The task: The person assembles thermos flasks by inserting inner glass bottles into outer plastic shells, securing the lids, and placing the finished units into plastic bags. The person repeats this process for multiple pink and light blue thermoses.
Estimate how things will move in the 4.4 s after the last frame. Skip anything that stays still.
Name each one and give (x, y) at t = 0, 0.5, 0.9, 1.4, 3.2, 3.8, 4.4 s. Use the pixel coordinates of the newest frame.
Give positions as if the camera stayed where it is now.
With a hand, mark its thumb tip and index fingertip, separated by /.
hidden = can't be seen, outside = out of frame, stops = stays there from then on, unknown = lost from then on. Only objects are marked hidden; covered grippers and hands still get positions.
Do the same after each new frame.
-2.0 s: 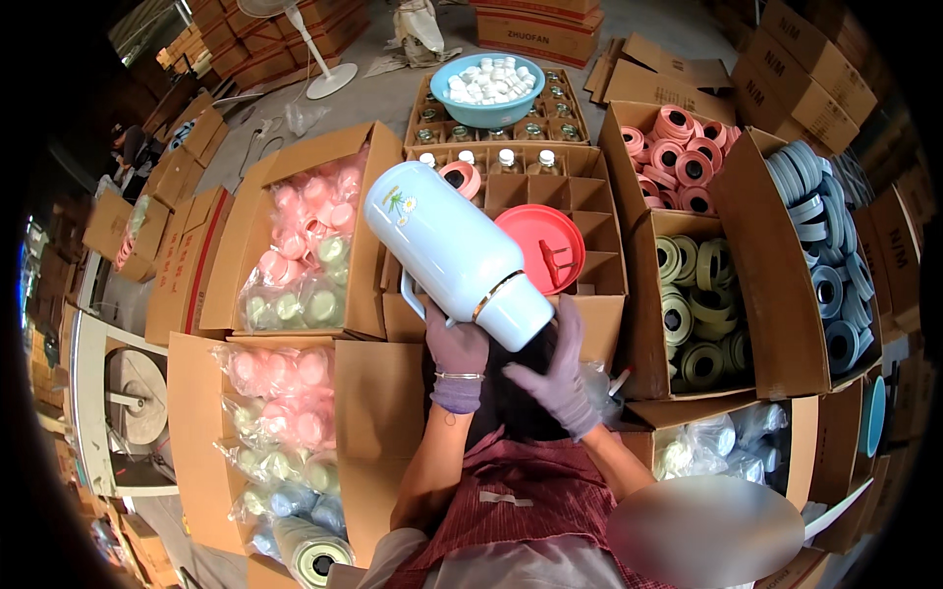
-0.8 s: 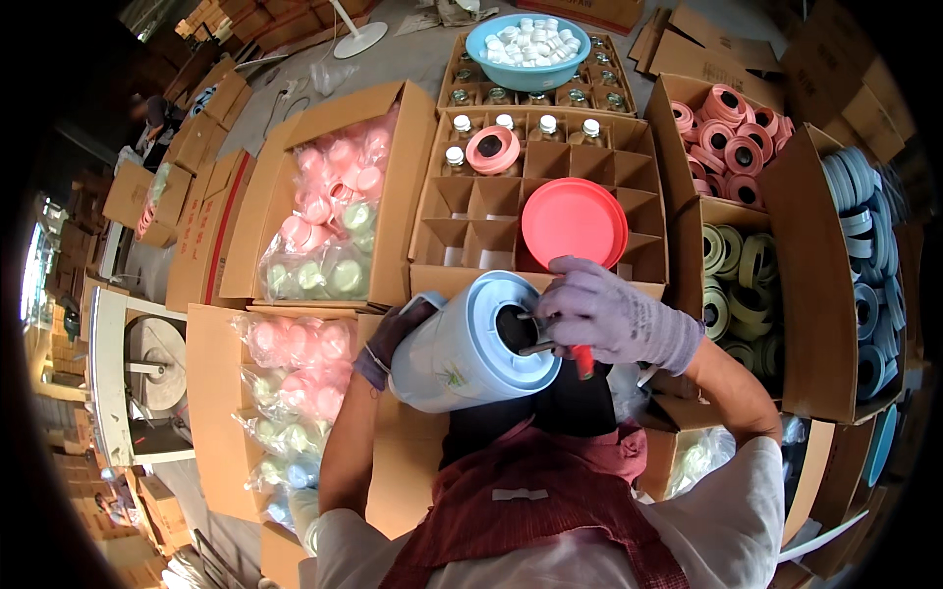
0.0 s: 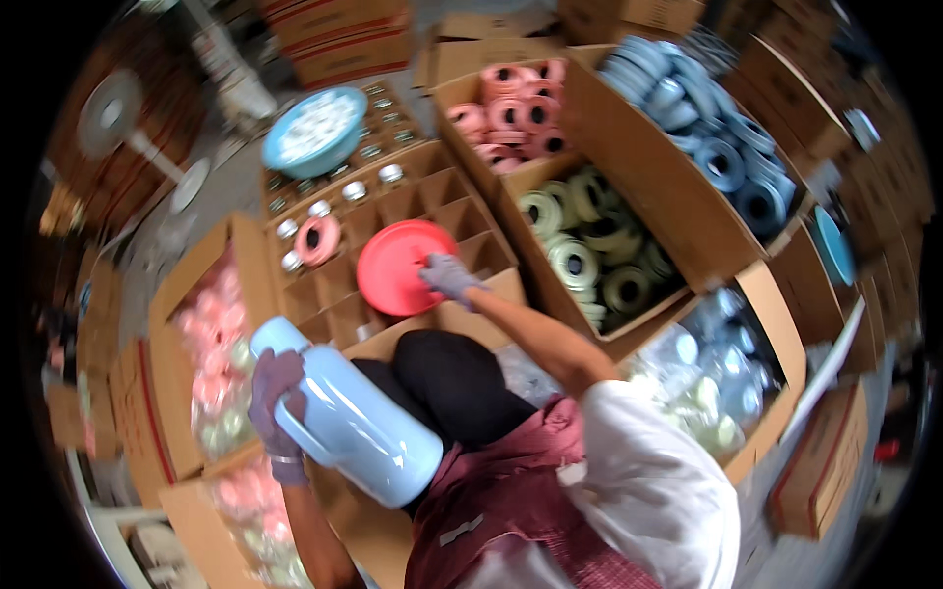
light blue thermos flask with cap: (357, 420) (414, 438) (411, 450) (416, 443) (434, 435) (581, 397) (699, 323)
clear plastic bag: hidden hidden hidden (663, 295) (406, 427) (592, 372) (721, 315)
left hand: (293, 398)/(287, 380) (381, 436)/(367, 409) (364, 445)/(348, 411) (299, 360)/(297, 340) (464, 526)/(469, 506) (576, 512)/(595, 501) (573, 428)/(582, 417)
right hand: (407, 274)/(415, 275) (668, 301)/(667, 293) (687, 316)/(688, 310) (614, 316)/(601, 295) (520, 457)/(512, 449) (629, 378)/(627, 372) (713, 316)/(716, 316)

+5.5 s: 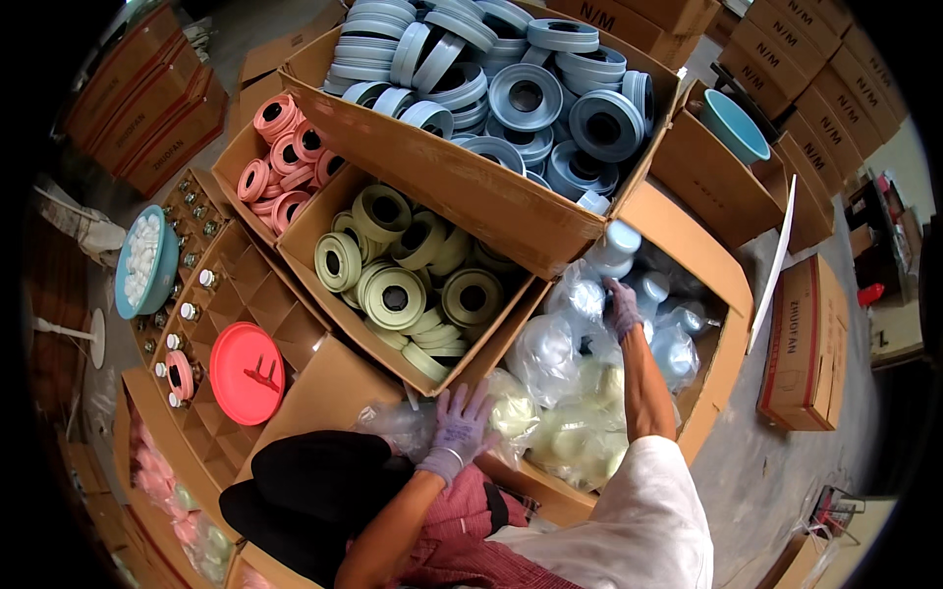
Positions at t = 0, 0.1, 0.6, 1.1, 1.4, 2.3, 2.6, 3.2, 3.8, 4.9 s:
light blue thermos shell: (606, 262) (627, 258) (320, 378) (269, 492) (305, 497) (319, 491) (319, 491) (329, 542) (223, 497) (246, 505)
light blue cup cap: (622, 239) (661, 243) (430, 410) (232, 391) (258, 361) stops
silvered glass inner bottle: (211, 280) (211, 280) (211, 280) (211, 280) (211, 280) (184, 317) (143, 453) (161, 468) (185, 487) hidden
left hand: (495, 434)/(489, 396) (500, 431)/(493, 394) (267, 423)/(273, 405) (216, 517)/(216, 507) (261, 539)/(251, 504) (181, 391)/(167, 377) (122, 464)/(107, 426) (293, 568)/(296, 546) (240, 499)/(223, 472) (202, 518)/(197, 487)
right hand: (607, 279)/(605, 283) (639, 287)/(646, 286) (495, 451)/(445, 426) (269, 404)/(256, 346) (265, 374)/(260, 343) (205, 262)/(212, 264) (210, 429)/(218, 437) (344, 581)/(281, 518) (177, 539)/(128, 487) (337, 532)/(309, 484)

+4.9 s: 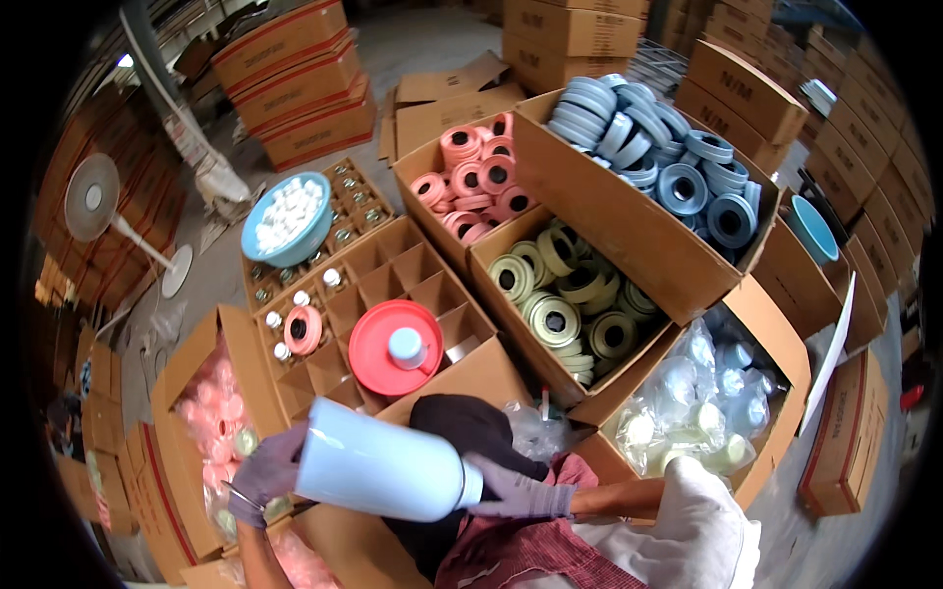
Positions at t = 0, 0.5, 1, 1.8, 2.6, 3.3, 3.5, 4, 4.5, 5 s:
light blue thermos shell: (386, 465) (446, 497) (440, 498) (417, 513) (417, 513) (417, 513) (417, 513) (429, 514) (466, 522) (494, 516)
light blue round base cap: hidden hidden hidden (323, 360) (303, 414) (363, 441) (374, 464) (410, 464) (493, 484) (554, 471)
left hand: (327, 468)/(328, 436) (419, 472)/(411, 463) (420, 472)/(419, 457) (320, 391)/(292, 357) (305, 428)/(303, 390) (389, 490)/(377, 444) (384, 499)/(373, 452) (426, 498)/(412, 459) (430, 480)/(423, 461) (451, 521)/(439, 497)
right hand: (473, 507)/(464, 455) (612, 172)/(616, 167) (614, 191)/(613, 185) (371, 386)/(324, 370) (339, 427)/(302, 395) (399, 398)/(396, 405) (395, 398)/(387, 401) (404, 431)/(389, 443) (487, 494)/(468, 459) (534, 456)/(516, 433)

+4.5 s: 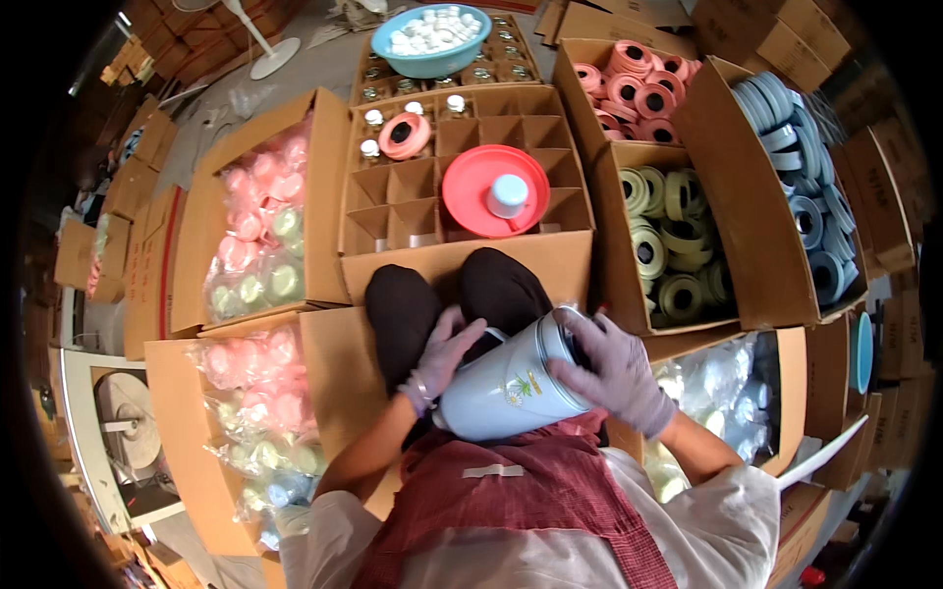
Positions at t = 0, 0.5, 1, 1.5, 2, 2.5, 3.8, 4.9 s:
light blue thermos shell: (508, 386) (529, 395) (539, 369) (533, 363) (525, 377) (522, 323) (367, 199) (398, 158)
light blue cup cap: (507, 194) (507, 194) (507, 194) (507, 194) (507, 194) (507, 194) (510, 195) (489, 228)
light blue round base cap: (569, 356) (598, 383) (624, 355) (615, 340) (603, 354) (610, 331) (368, 113) (338, 115)
left hand: (479, 328)/(477, 307) (479, 380)/(480, 350) (492, 338)/(494, 323) (479, 328)/(476, 329) (474, 353)/(478, 340) (524, 347)/(536, 334) (329, 235)/(332, 223) (397, 219)/(418, 195)
right hand: (557, 364)/(558, 319) (593, 356)/(583, 327) (628, 347)/(626, 291) (639, 370)/(615, 289) (636, 440)/(584, 321) (599, 284)/(571, 288) (501, 174)/(502, 139) (505, 223)/(489, 218)

